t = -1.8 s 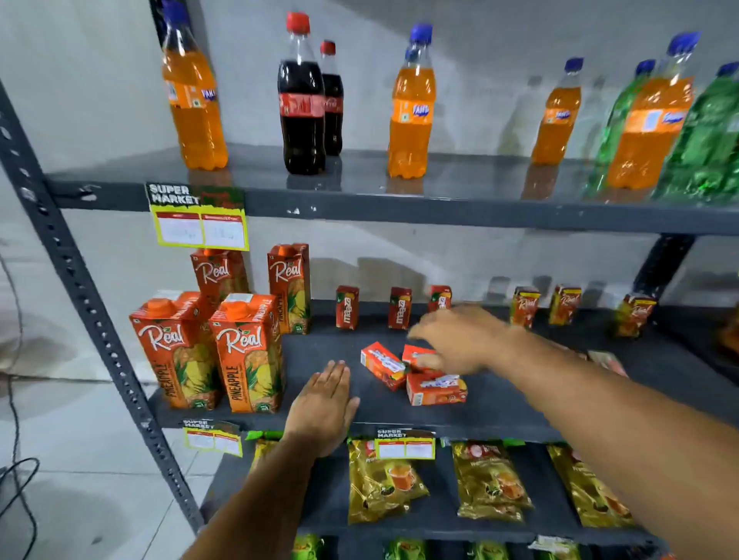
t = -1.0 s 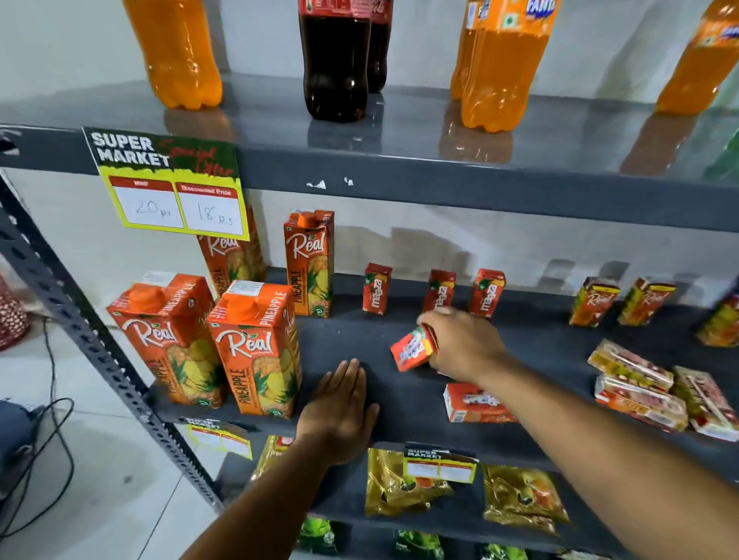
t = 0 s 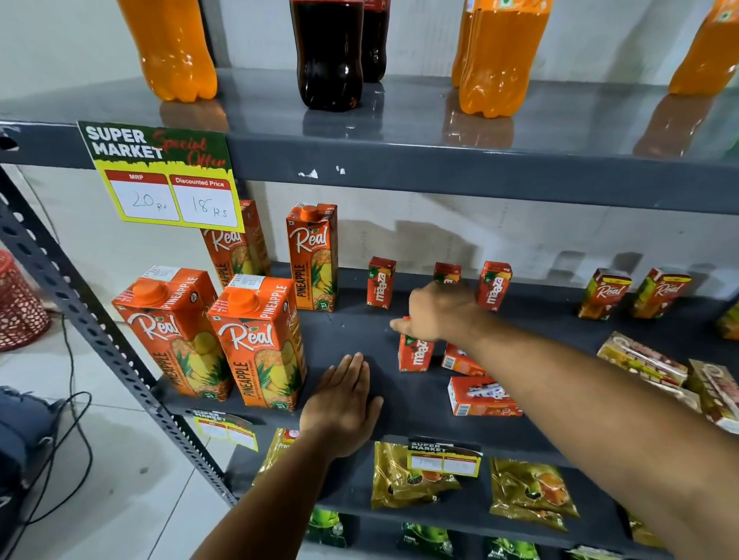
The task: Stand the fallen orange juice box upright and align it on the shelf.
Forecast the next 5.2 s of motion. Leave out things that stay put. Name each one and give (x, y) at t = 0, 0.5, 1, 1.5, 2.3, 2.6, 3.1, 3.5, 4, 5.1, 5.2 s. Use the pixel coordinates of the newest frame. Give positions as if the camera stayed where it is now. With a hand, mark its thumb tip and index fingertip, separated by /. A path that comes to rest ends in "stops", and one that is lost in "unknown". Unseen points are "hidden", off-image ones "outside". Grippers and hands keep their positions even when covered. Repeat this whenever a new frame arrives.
small orange Maaza juice box: (463, 361) (476, 359) (477, 358) (479, 346) stops
small orange Maaza juice box: (484, 396) (484, 396) (484, 396) (484, 396) (484, 396) (484, 396) (507, 398) (544, 362) (545, 356) stops
left hand: (378, 394)/(363, 354) (379, 392)/(363, 354) (378, 393)/(363, 354) (378, 393)/(363, 355) (378, 394)/(362, 355) (378, 393)/(363, 355) (378, 392)/(362, 355) (378, 394)/(363, 356) (378, 395)/(363, 358) (581, 442)/(553, 408) (611, 426)/(580, 392)
right hand: (390, 322)/(427, 317) (497, 372)/(495, 354) (493, 379)/(487, 359) (488, 332)/(459, 323) (462, 328)/(499, 329) (482, 306)/(503, 302) (538, 413)/(517, 377) (566, 346)/(535, 336) (562, 352)/(543, 333) outside outside

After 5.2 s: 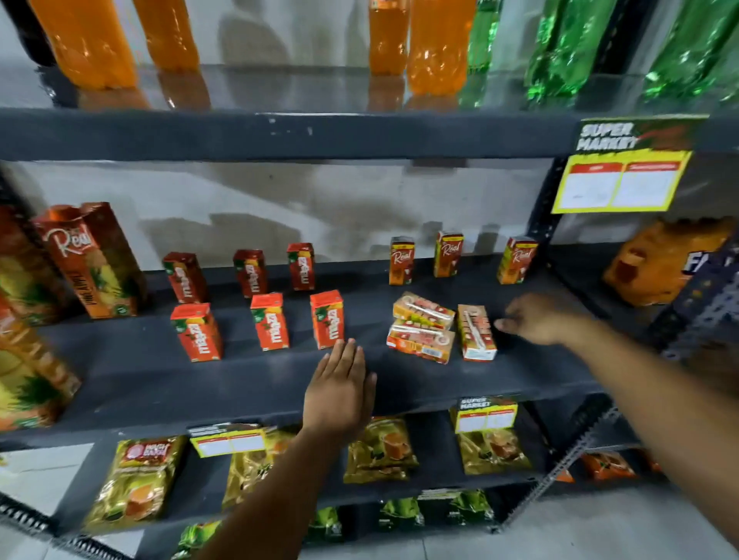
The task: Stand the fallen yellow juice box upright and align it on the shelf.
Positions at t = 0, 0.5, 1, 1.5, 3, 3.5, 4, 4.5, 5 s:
small yellow Real juice box: (476, 331) (483, 319) (502, 317) (506, 315) stops
small yellow Real juice box: (424, 312) (424, 312) (424, 312) (424, 312) (438, 302) (440, 299) (452, 309) stops
small yellow Real juice box: (420, 341) (420, 341) (420, 341) (420, 341) (420, 341) (420, 341) (420, 341) (420, 341) (441, 363)
left hand: (370, 374)/(357, 349) (382, 375)/(361, 346) stops
right hand: (492, 325)/(513, 330) (490, 335)/(497, 327) (508, 318)/(493, 308) (512, 313)/(506, 290) (428, 294)/(427, 290) (444, 292)/(422, 271) (434, 280)/(457, 281) (412, 311)/(425, 293) (455, 388)/(464, 369)

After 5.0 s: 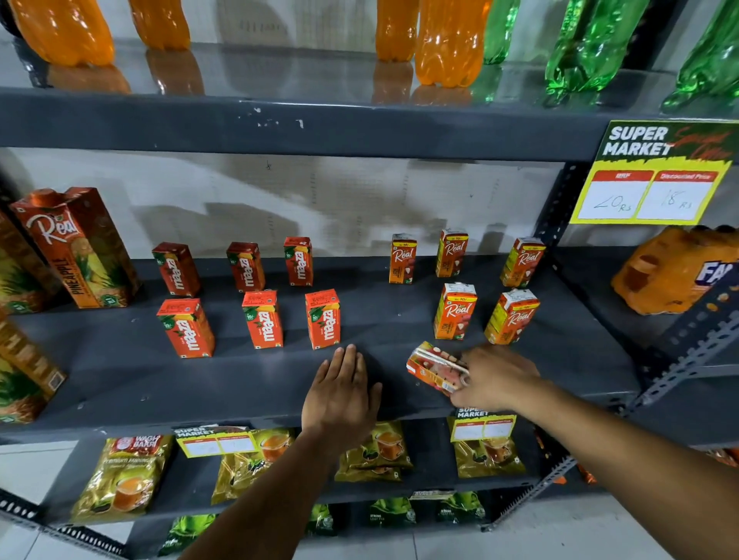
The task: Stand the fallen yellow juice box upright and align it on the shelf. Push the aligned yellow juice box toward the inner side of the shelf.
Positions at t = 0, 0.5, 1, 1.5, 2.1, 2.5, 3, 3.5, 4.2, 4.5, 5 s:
small yellow Real juice box: (512, 316) (512, 316) (512, 316) (512, 316) (512, 316) (512, 316) (514, 317) (517, 326) (536, 360) stops
small yellow Real juice box: (455, 312) (455, 312) (455, 312) (455, 312) (455, 312) (456, 311) (480, 319) (482, 325) (494, 360) stops
small yellow Real juice box: (439, 368) (573, 324) (562, 322) (560, 328) (558, 320) (558, 319) (546, 313) (549, 323) (570, 355) stops
left hand: (378, 381)/(357, 347) (378, 379)/(357, 346) (376, 380)/(356, 348) (376, 380)/(356, 347) (381, 377)/(359, 345) (462, 348)/(431, 307) (488, 343)/(471, 314) (501, 355)/(477, 327) (521, 393)/(494, 361) (522, 392)/(494, 357) (518, 407)/(483, 339)
right hand: (452, 397)/(463, 376) (549, 345)/(569, 341) (559, 312)/(603, 300) (578, 319)/(556, 303) (591, 342)/(607, 280) (558, 348)/(565, 303) (532, 341)/(525, 315) (520, 363)/(515, 324) (537, 397)/(539, 363) (538, 397)/(538, 367) (584, 419)/(607, 333)

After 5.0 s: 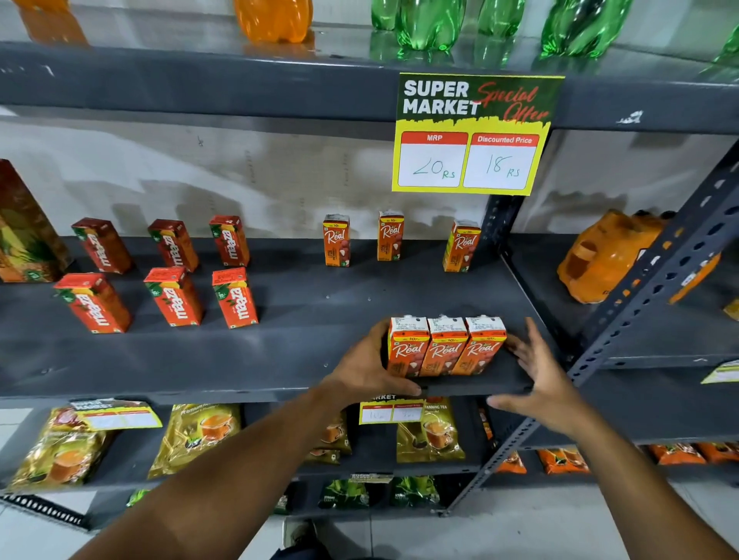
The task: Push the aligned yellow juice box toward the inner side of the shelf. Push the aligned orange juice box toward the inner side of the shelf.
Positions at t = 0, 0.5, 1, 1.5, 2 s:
small orange Maaza juice box: (94, 303) (94, 303) (95, 303) (150, 299) (83, 336)
small orange Maaza juice box: (174, 297) (174, 297) (174, 297) (182, 297) (118, 337)
small orange Maaza juice box: (236, 298) (236, 298) (237, 297) (207, 292) (148, 333)
left hand: (419, 390)/(399, 322) (245, 384)/(231, 353) (99, 335)/(72, 299) (149, 328)/(153, 297) (83, 367)/(108, 334)
right hand: (487, 404)/(522, 318) (420, 425)/(410, 414) (248, 326)/(271, 270) (208, 327)/(208, 304) (134, 377)/(141, 347)

